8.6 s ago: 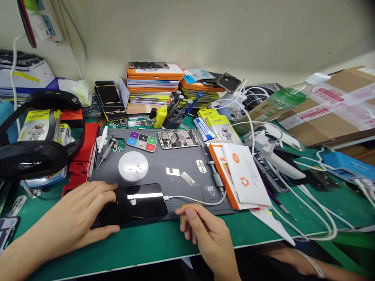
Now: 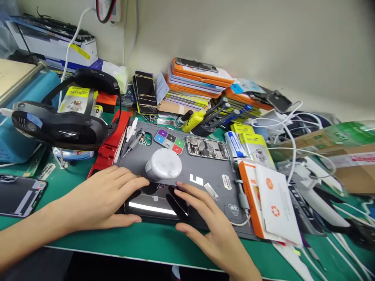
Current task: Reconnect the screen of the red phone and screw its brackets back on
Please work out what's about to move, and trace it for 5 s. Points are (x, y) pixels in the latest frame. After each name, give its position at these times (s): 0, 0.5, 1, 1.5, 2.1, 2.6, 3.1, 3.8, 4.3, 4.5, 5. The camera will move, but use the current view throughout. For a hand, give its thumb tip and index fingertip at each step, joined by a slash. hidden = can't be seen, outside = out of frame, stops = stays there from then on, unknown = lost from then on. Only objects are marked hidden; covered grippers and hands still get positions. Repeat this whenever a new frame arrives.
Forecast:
red phone with black screen: (156, 201) (157, 198) (157, 198) (156, 198) (156, 196) (158, 194) (164, 191) (160, 194) stops
left hand: (139, 217)/(145, 184) (142, 209)/(146, 180) (141, 210)/(147, 179) (138, 208)/(147, 177) (144, 208)/(149, 176) (141, 209)/(146, 163) (131, 202)/(144, 157) (133, 197)/(141, 177) (138, 199)/(142, 187) (143, 209)/(140, 186) (144, 210)/(145, 179)
right hand: (176, 222)/(174, 192) (176, 216)/(175, 192) (177, 216)/(175, 193) (179, 216)/(176, 192) (181, 217)/(177, 189) (186, 216)/(186, 195) (186, 212)/(187, 194) stops

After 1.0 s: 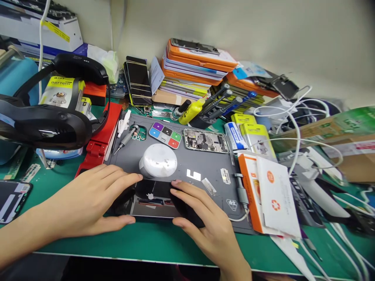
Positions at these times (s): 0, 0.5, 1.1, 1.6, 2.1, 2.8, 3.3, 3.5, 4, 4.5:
red phone with black screen: (150, 199) (149, 198) (149, 197) (151, 195) (157, 192) (153, 195) stops
left hand: (133, 213)/(139, 179) (130, 209)/(139, 177) (134, 211)/(140, 175) (132, 212)/(137, 162) (122, 204)/(134, 156) (123, 200)/(132, 178) (129, 201)/(134, 187) (134, 211)/(132, 186) (135, 213)/(138, 178) (134, 210)/(141, 177)
right hand: (172, 217)/(170, 191) (174, 216)/(170, 192) (175, 218)/(172, 188) (180, 217)/(182, 194) (180, 213)/(182, 192) (180, 214)/(183, 193) (180, 214)/(182, 193) (181, 214)/(182, 193) (181, 213)/(183, 191) (181, 213)/(184, 188)

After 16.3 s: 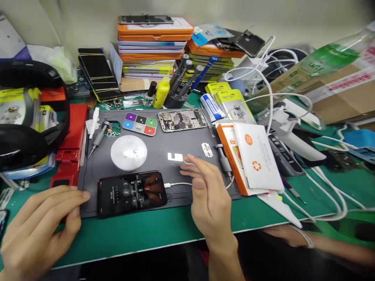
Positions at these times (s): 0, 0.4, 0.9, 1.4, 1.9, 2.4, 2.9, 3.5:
right hand: (193, 179)/(187, 156) (196, 181)/(185, 165) (173, 198)/(162, 190) (136, 234)/(132, 205) (123, 234)/(124, 197) (154, 219)/(147, 192) (154, 212)/(152, 177) (154, 208)/(150, 178)

